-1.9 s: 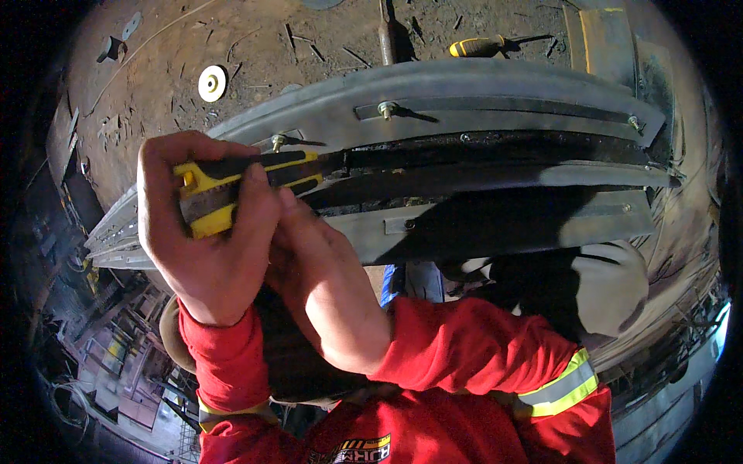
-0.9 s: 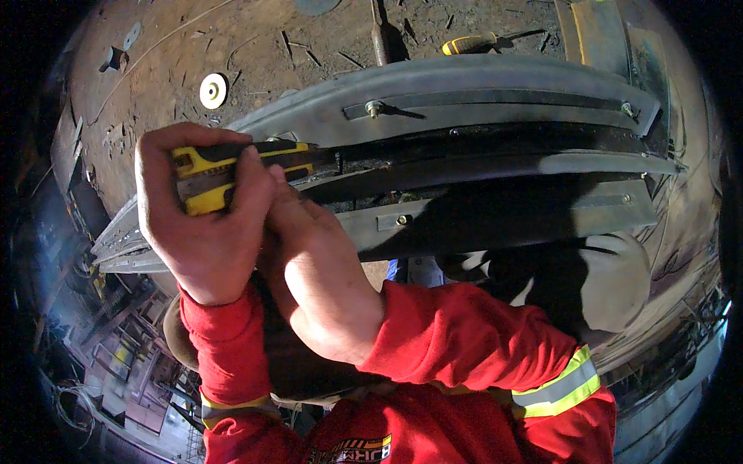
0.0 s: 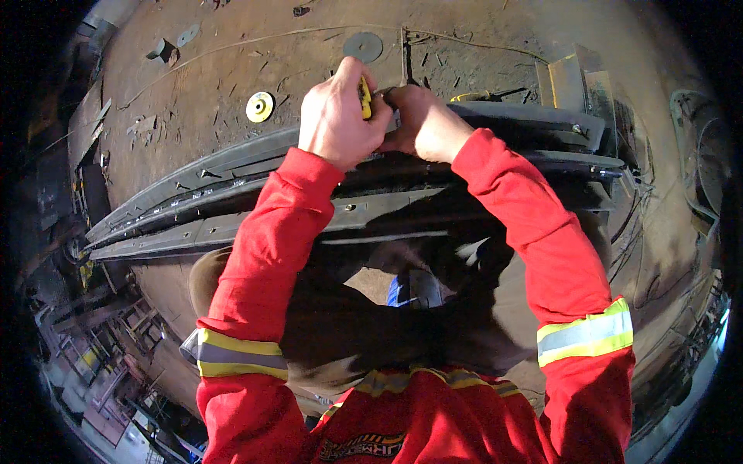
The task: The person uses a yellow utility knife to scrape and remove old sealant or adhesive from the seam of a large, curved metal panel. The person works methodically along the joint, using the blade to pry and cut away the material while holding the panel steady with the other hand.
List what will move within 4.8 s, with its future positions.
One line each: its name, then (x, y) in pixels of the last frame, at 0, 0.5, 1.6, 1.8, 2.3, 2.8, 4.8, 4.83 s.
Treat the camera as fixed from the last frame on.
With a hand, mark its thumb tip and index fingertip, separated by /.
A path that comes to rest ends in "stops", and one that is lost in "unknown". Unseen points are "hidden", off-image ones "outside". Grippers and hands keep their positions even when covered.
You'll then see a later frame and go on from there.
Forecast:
yellow and black utility knife: (366, 100) (352, 84) (355, 54) (355, 54) (354, 45) (352, 94) (354, 109) (355, 109)
left hand: (381, 99)/(366, 81) (358, 54)/(354, 72) (371, 35)/(359, 47) (372, 37)/(360, 50) (362, 32)/(353, 40) (350, 21)/(340, 26) (341, 38)/(342, 52) (343, 39)/(345, 55)
right hand: (368, 147)/(384, 114) (362, 131)/(368, 114) (372, 108)/(373, 98) (375, 108)/(374, 98) (376, 100)/(373, 89) (363, 95)/(365, 81) (348, 123)/(354, 101) (349, 124)/(355, 101)

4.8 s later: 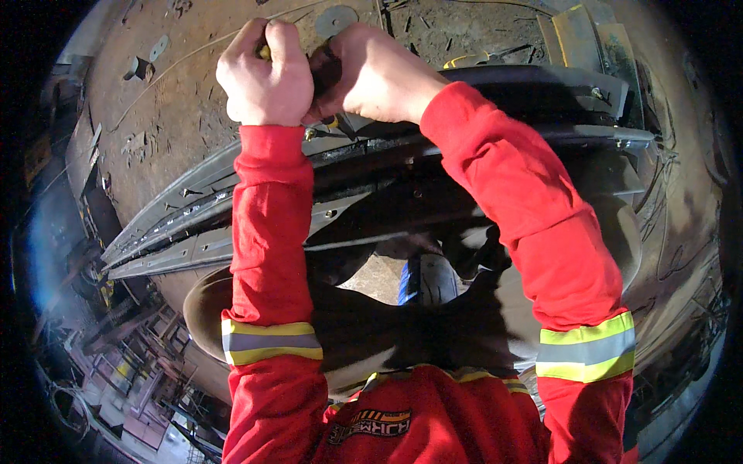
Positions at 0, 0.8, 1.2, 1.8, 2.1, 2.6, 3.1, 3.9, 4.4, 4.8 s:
yellow and black utility knife: (311, 100) (318, 83) (310, 75) (315, 78) (319, 73) (303, 71) (308, 76) (312, 84) (313, 75) (302, 61)
left hand: (274, 24)/(285, 41) (281, 16)/(286, 22) (274, 2)/(273, 13) outside outside/(284, 7) outside outside/(270, 3) outside/(274, 2) outside outside
right hand: (307, 118)/(314, 89) (325, 96)/(336, 76) (311, 70)/(313, 50) (318, 72)/(319, 53) (319, 70)/(317, 52) (295, 79)/(290, 56) (303, 83)/(301, 62) (306, 92)/(311, 64) (302, 79)/(311, 56) (307, 54)/(316, 45)

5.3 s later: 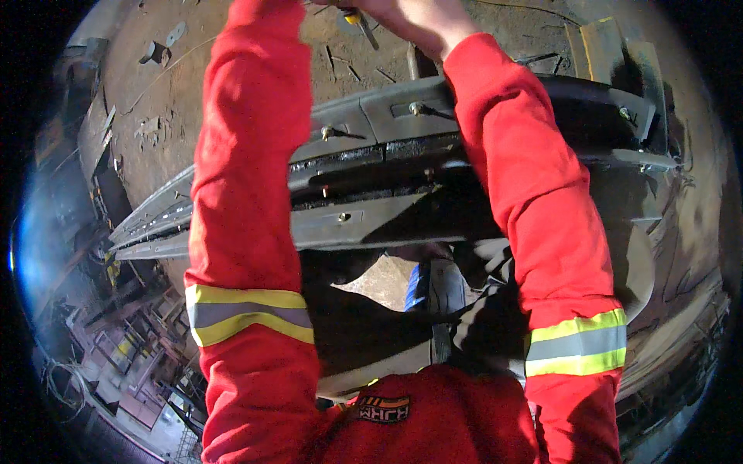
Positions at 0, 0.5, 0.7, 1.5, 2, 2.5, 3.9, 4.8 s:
yellow and black utility knife: (349, 14) (228, 210) (245, 228) (315, 276) (318, 274) (356, 290) (376, 227) (389, 249)
left hand: outside (251, 225)/(232, 202) (257, 250)/(245, 245) (317, 294)/(299, 269) (317, 290)/(294, 268) (351, 314)/(346, 278) (381, 240)/(374, 221) (390, 269)/(382, 244)
right hand: outside (256, 213)/(220, 185) (404, 182)/(374, 62) (446, 210)/(449, 168) (421, 120)/(460, 71) (469, 220)/(470, 168) (511, 134)/(535, 104) (485, 122)/(516, 95)

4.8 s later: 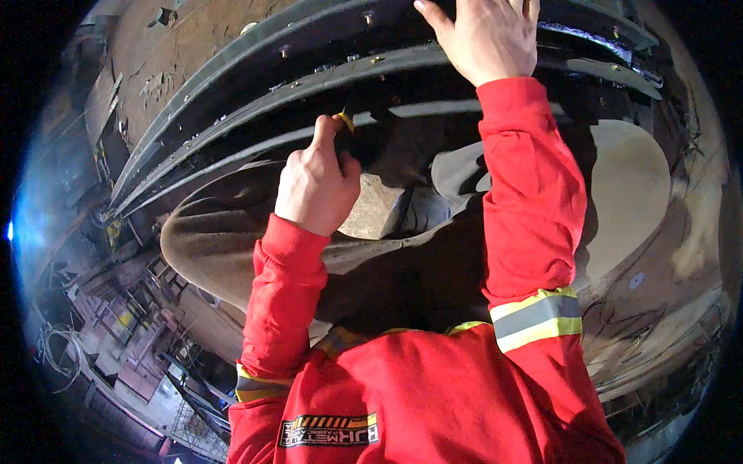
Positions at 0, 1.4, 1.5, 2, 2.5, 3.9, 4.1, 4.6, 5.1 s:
yellow and black utility knife: (342, 135) (356, 138) (354, 141) (351, 149) (354, 153) (369, 153) (369, 152) (378, 148) (357, 194)
left hand: (344, 156)/(336, 129) (370, 163)/(351, 135) (368, 166)/(348, 138) (367, 174)/(346, 141) (374, 183)/(349, 146) (387, 186)/(362, 154) (388, 183)/(360, 151) (396, 176)/(372, 150) (372, 215)/(344, 191)
right hand: (430, 1)/outside outside outside outside outside outside outside outside (369, 29)/outside

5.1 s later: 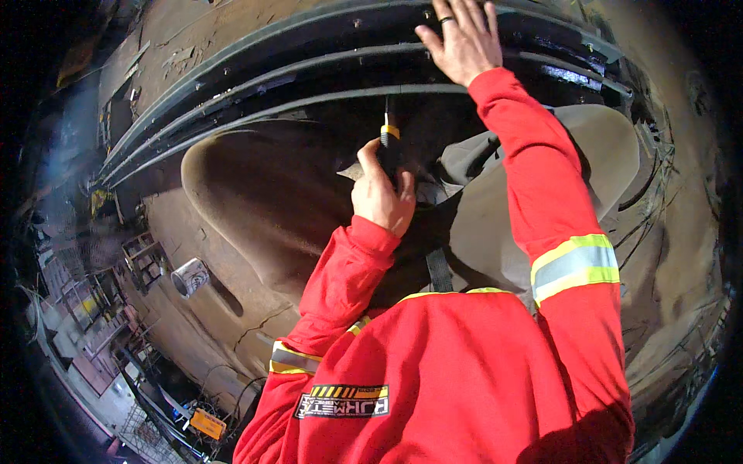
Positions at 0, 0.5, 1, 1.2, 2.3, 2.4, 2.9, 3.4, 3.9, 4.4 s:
yellow and black utility knife: (389, 147) (265, 36) (246, 19) (224, 36) (350, 44) (355, 44) (358, 39) (351, 41) stops
left hand: (398, 169)/(378, 143) (260, 65)/(253, 32) (229, 49)/(202, 29) (210, 45)/(179, 34) (368, 42)/(351, 28) (372, 42)/(355, 28) (377, 39)/(357, 27) (374, 38)/(355, 27) stops
right hand: (424, 26)/outside (419, 1)/outside outside outside (379, 49)/(351, 56) (381, 48)/(354, 55) (387, 34)/(357, 43) (377, 38)/(353, 47) (366, 44)/(343, 47) (369, 42)/(347, 47)

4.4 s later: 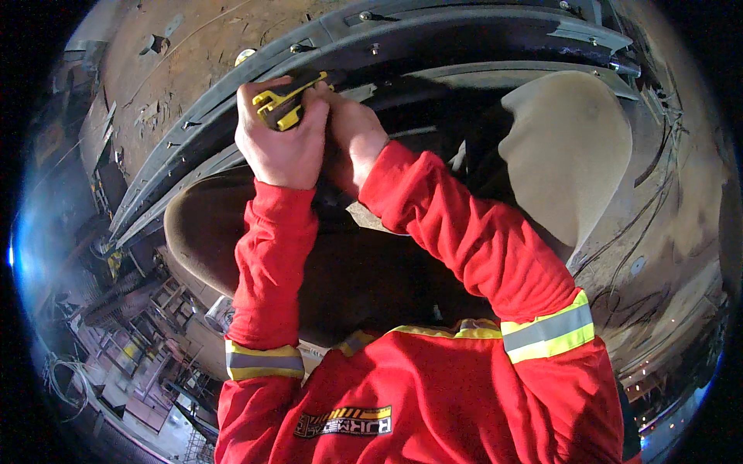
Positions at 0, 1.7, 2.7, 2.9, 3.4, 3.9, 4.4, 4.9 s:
yellow and black utility knife: (291, 99) (286, 86) (275, 86) (277, 86) (271, 86) (262, 76) (231, 77) (242, 110)
left hand: (317, 89)/(285, 84) (290, 88)/(285, 74) (279, 86)/(274, 70) (280, 88)/(276, 70) (278, 87)/(273, 69) (267, 75)/(263, 55) (233, 63)/(222, 42) (245, 158)/(216, 116)
right hand: (318, 87)/(297, 97) (318, 76)/(290, 79) (308, 74)/(275, 78) (310, 75)/(276, 77) (307, 75)/(270, 78) (300, 67)/(264, 69) (275, 45)/(239, 51) (240, 96)/(252, 108)

